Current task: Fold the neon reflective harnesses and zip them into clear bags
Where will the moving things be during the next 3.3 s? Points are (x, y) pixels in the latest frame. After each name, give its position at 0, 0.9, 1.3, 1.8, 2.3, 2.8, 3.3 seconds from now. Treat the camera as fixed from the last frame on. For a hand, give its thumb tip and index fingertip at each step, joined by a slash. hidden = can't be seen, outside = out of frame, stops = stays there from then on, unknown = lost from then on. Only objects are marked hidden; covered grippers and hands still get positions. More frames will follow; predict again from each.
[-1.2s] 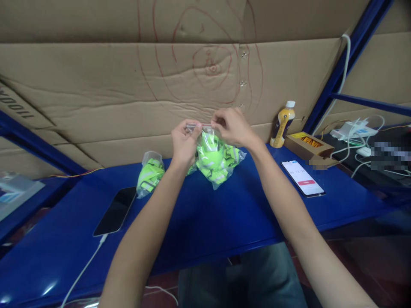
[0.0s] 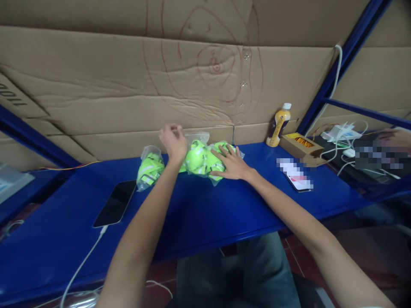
bagged neon harness: (198, 157) (216, 167) (212, 160) (216, 156) stops
bagged neon harness: (150, 169) (150, 169) (150, 169) (150, 169) (150, 169) (160, 167) (161, 165)
bagged neon harness: (183, 163) (183, 163) (183, 163) (193, 157) (197, 159) stops
bagged neon harness: (216, 169) (235, 157) stops
clear zip bag: (228, 153) (256, 154) stops
neon reflective harness with black buckle: (226, 152) (255, 153) stops
left hand: (180, 128)/(178, 131) (221, 162)/(220, 154) (225, 154)/(217, 147) (204, 157)/(196, 145) (208, 153)/(202, 145) (176, 158)/(166, 152) (175, 157)/(161, 150)
right hand: (210, 172)/(213, 150) (233, 160)/(244, 150) (233, 160)/(238, 145) (227, 162)/(234, 143) (227, 160)/(233, 146) (230, 158)/(234, 146) (231, 158)/(234, 146)

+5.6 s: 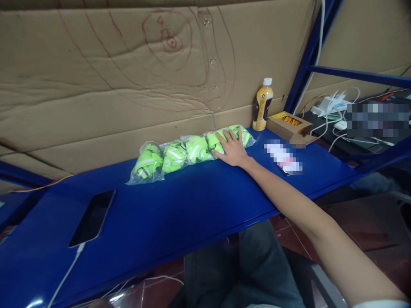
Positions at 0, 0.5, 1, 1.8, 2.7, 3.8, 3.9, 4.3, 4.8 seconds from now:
clear zip bag: (241, 136) (242, 137) (245, 119) (193, 167) (190, 171) (190, 171) (191, 175) (192, 181) (187, 181)
neon reflective harness with black buckle: (241, 136) (240, 137) (245, 120) (194, 167) (191, 170) (192, 170) (193, 174) (196, 181) (190, 180)
right hand: (212, 151)/(216, 134) (235, 132)/(242, 127) (238, 125)/(253, 113) (199, 163)/(208, 164) (196, 165)/(202, 167) (203, 172)/(192, 166) (205, 176)/(192, 168) (208, 186)/(191, 170) (204, 180)/(197, 178)

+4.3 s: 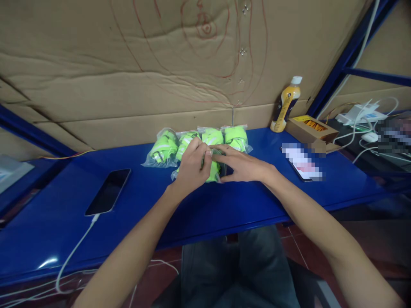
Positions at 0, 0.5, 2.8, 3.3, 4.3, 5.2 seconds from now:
clear zip bag: (209, 170) (204, 170) hidden (163, 136) stops
neon reflective harness with black buckle: (210, 171) (204, 170) (233, 131) (209, 139) (200, 128) (230, 113)
right hand: (220, 179)/(206, 160) (217, 172)/(210, 169) (237, 130)/(243, 130) (218, 155)/(214, 136) (233, 127)/(234, 121) (217, 81)/(220, 99)

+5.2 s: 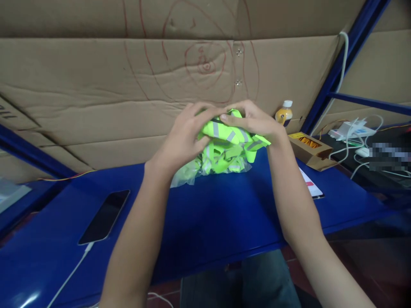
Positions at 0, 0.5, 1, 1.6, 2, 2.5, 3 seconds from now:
neon reflective harness with black buckle: (229, 139) (202, 136) (212, 140) (204, 153) (218, 160) (227, 150) (227, 149)
left hand: (221, 137)/(229, 119) (196, 102)/(198, 114) (209, 106)/(203, 106) (191, 97)/(189, 104) (206, 106)/(198, 104) (228, 131)/(223, 99) (216, 110)/(209, 96)
right hand: (217, 116)/(219, 126) (207, 135)/(196, 109) (208, 115)/(220, 115) (200, 113)/(207, 116) (204, 98)/(214, 100) (215, 105)/(224, 100) (216, 91)/(233, 101)

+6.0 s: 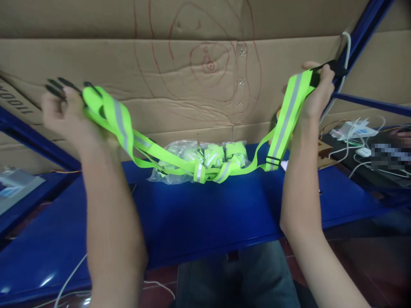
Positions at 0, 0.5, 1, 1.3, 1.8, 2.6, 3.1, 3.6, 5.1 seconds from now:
neon reflective harness with black buckle: (202, 170) (206, 156) (204, 176) (206, 163) (206, 163) (206, 157) (200, 155) (196, 154) (199, 147)
right hand: (330, 64)/(308, 71) (366, 80)/(345, 96) (283, 68)/(293, 61) (214, 118)/(215, 110) (215, 116)/(213, 111) (208, 112)/(203, 109) (206, 124)/(211, 118) (202, 126)/(199, 122) (201, 138)/(206, 130)

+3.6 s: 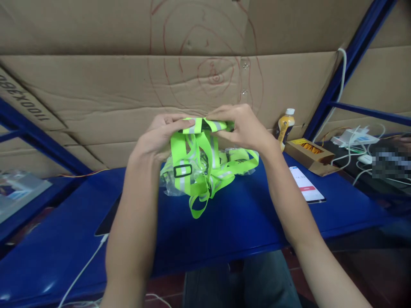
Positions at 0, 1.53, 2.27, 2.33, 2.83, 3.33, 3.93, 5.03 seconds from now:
neon reflective harness with black buckle: (202, 160) (206, 153) (201, 157) (198, 157) (203, 135) (209, 136) (199, 129) (213, 127)
left hand: (202, 123)/(198, 124) (212, 142)/(204, 125) (204, 122)/(206, 137) (205, 128)/(205, 139) (219, 143)/(209, 129) unknown
right hand: (209, 134)/(206, 130) (209, 145)/(213, 137) (203, 139)/(201, 135) (199, 142)/(199, 134) (200, 133)/(207, 134) (211, 136)/(220, 135) (201, 133)/(202, 117) (205, 139)/(204, 123)

